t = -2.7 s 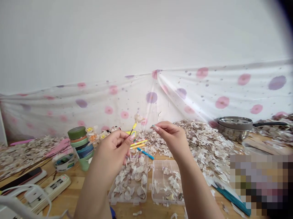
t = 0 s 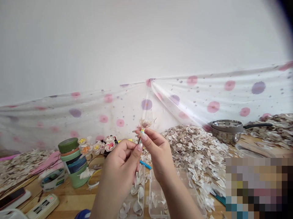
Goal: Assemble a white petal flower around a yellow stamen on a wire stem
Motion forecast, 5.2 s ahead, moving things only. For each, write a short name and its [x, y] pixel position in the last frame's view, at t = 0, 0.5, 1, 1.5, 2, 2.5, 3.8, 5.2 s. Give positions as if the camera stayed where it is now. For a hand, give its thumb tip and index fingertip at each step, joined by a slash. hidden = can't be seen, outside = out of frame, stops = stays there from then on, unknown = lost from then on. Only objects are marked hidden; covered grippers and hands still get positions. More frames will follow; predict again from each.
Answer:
white petal flower on wire stem: [143, 130] [148, 129] [150, 129] [150, 129] [151, 129] [151, 129] [150, 130] [153, 130]
left hand: [143, 142]/[137, 156] [147, 142]/[141, 157] [147, 144]/[141, 159] [147, 144]/[142, 158] [148, 144]/[143, 159] [149, 145]/[144, 160] [146, 145]/[141, 159] [150, 146]/[145, 162]
right hand: [140, 134]/[141, 131] [145, 133]/[141, 133] [148, 132]/[144, 134] [153, 129]/[144, 134] [151, 132]/[146, 136] [151, 131]/[149, 137] [165, 128]/[169, 121] [155, 133]/[164, 116]

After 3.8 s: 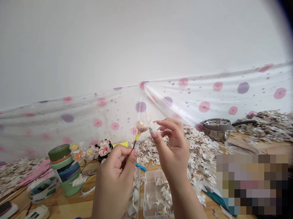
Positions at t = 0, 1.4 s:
right hand: [152, 130]/[155, 123] [142, 135]/[153, 119]

